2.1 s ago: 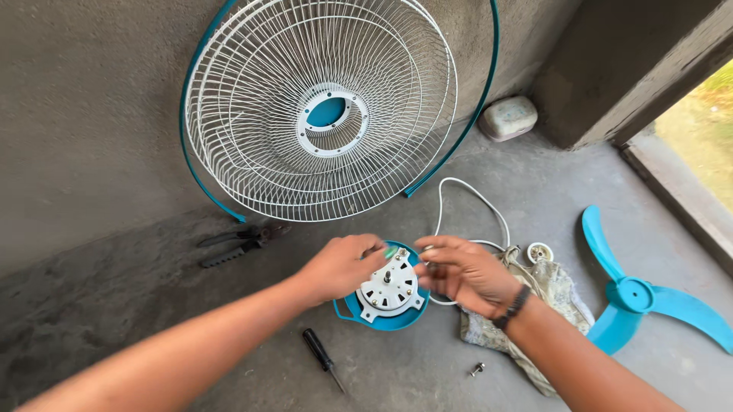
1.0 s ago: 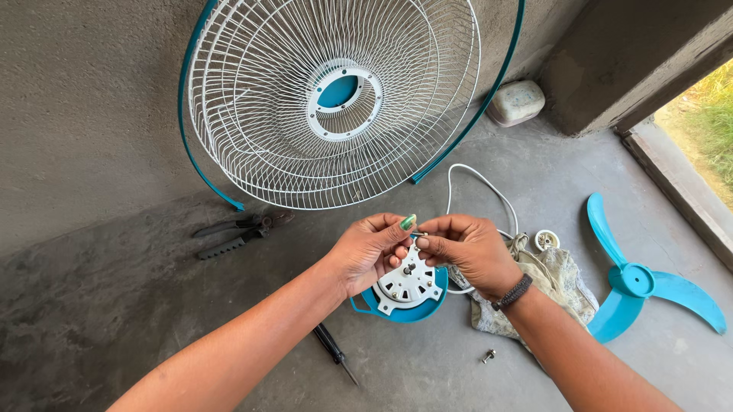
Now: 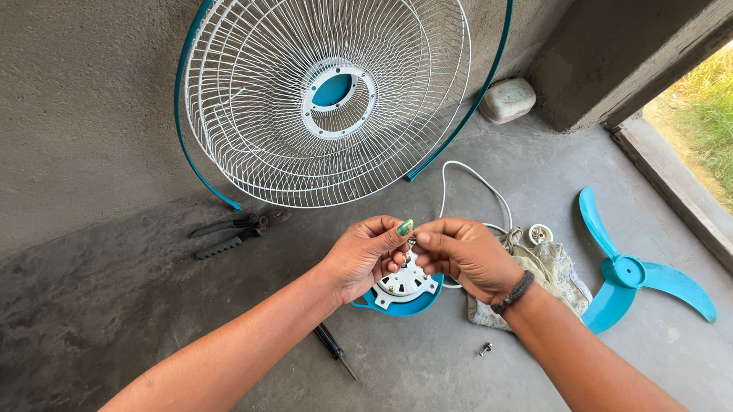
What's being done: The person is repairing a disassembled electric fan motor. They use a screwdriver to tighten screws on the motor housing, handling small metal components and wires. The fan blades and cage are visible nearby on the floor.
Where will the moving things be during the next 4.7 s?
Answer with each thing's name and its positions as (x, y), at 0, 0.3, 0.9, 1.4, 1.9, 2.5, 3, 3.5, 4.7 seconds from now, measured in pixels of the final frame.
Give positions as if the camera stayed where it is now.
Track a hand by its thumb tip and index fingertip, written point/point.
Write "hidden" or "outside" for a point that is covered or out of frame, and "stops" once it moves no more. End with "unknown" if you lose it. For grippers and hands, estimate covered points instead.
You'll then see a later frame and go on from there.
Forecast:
small metal bolt: (410, 240) (412, 240) (412, 242) (417, 246) (418, 248) (415, 245) (416, 244) (412, 259) (370, 335)
small metal nut: (413, 240) (418, 241) (415, 242) (421, 247) (425, 249) (420, 247) (418, 255) (416, 264) hidden
left hand: (406, 226)/(406, 235) (404, 226)/(407, 235) (405, 230)/(406, 239) (410, 234)/(409, 243) (411, 234)/(410, 242) (407, 234)/(409, 242) (408, 233)/(410, 241) (403, 250)/(407, 260) (364, 340)/(369, 334)
right hand: (425, 234)/(417, 238) (432, 232)/(415, 237) (427, 235)/(414, 237) (433, 237)/(421, 260) (437, 234)/(418, 244) (429, 240)/(416, 241) (431, 236)/(414, 245) (424, 266)/(416, 252) (401, 311)/(400, 312)

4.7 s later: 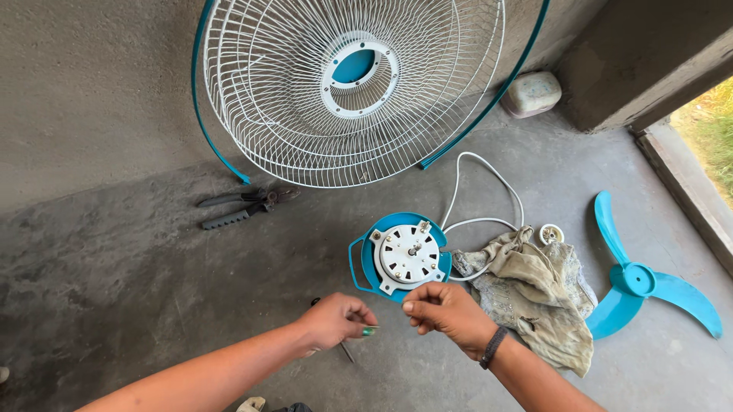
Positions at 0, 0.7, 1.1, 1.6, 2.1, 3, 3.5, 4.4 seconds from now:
left hand: (366, 332)/(371, 326) (383, 306)/(388, 305) (391, 302)/(392, 300) (388, 301)/(384, 295) (391, 299)/(384, 295) (387, 303)/(385, 292) (386, 283)/(391, 289) (385, 281)/(391, 293)
right hand: (408, 306)/(406, 307) (433, 302)/(431, 307) (432, 300)/(431, 304) (424, 295)/(422, 297) (424, 295)/(423, 297) (422, 294)/(421, 296) (423, 293)/(421, 296) (403, 291)/(398, 292)

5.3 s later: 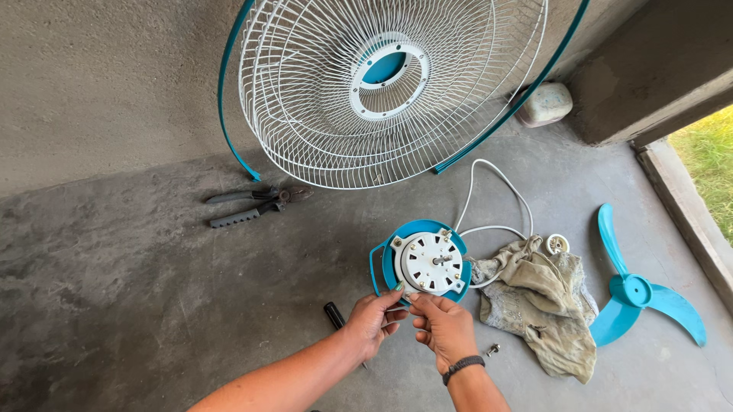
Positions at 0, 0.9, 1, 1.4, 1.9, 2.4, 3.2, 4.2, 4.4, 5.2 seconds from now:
right hand: (417, 298)/(416, 301) (432, 303)/(427, 293) (428, 302)/(427, 289) (406, 299)/(411, 291) (407, 299)/(413, 289) (408, 300)/(415, 293) (408, 323)/(417, 297) (406, 325)/(419, 317) (402, 328)/(415, 305) (401, 323)/(411, 316)

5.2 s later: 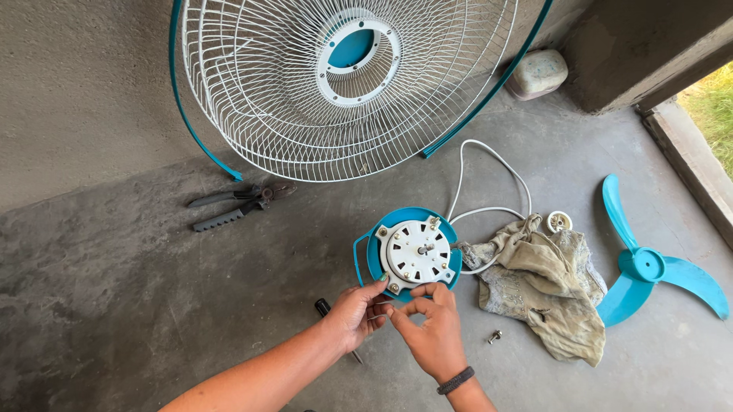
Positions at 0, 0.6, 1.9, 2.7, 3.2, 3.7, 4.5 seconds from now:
fan motor in teal housing: (413, 254) (414, 252) (409, 234) (412, 231) (421, 230) stops
small metal bolt: (394, 287) (394, 285) (396, 269) (393, 265) (402, 262) stops
small metal nut: (394, 287) (394, 285) (397, 267) (397, 263) (405, 261) stops
left hand: (385, 279)/(387, 294) (384, 277)/(388, 291) (388, 263)/(390, 281) (384, 260)/(388, 276) (393, 256)/(394, 272) stops
right hand: (391, 315)/(401, 307) (393, 317)/(400, 291) (399, 282)/(407, 264) (399, 279)/(404, 263) (406, 275)/(411, 264) (408, 278)/(415, 264) (407, 278)/(415, 258)

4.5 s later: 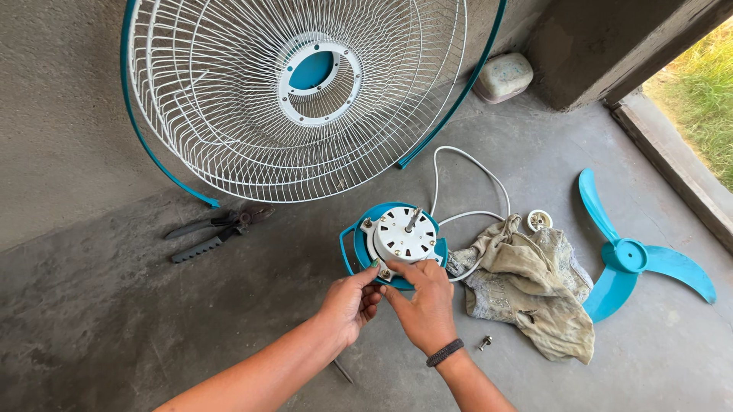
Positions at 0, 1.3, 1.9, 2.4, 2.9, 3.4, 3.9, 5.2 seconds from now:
fan motor in teal housing: (401, 240) (393, 261) stops
left hand: (375, 266)/(376, 280) (359, 289)/(364, 301) (346, 273)/(361, 293) stops
right hand: (386, 290)/(393, 269) (376, 307)/(375, 301) (367, 305)/(371, 299) (369, 304)/(371, 298) (371, 305)/(374, 302) (366, 305)/(371, 305) (367, 304)/(371, 303) (370, 310)/(373, 305)

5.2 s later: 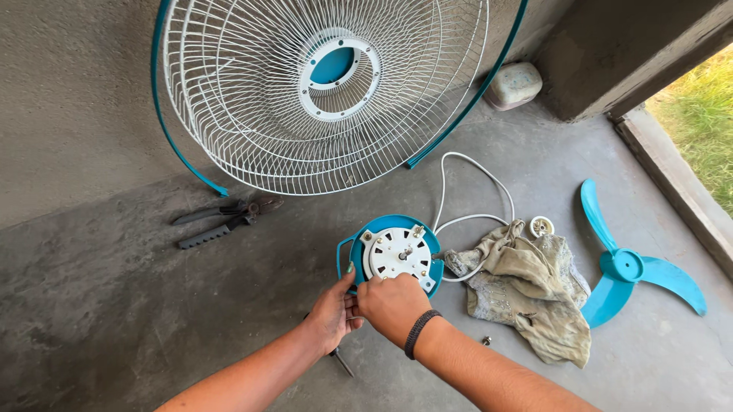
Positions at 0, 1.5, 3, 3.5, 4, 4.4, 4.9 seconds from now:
small metal bolt with nut: (487, 341) (487, 341) (487, 341) (486, 330) (453, 278) (444, 286) (466, 294)
left hand: (352, 268)/(365, 292) (350, 268)/(364, 292) (357, 283)/(364, 299) (356, 286)/(342, 265) (349, 270)/(346, 240) (347, 244)/(352, 210) (408, 322)/(408, 307)
right hand: (376, 304)/(378, 300) (374, 305)/(376, 295) (481, 342)/(477, 318) (480, 337)/(480, 330) (455, 274)/(449, 277) (445, 284)/(442, 285) (461, 301)/(452, 300)

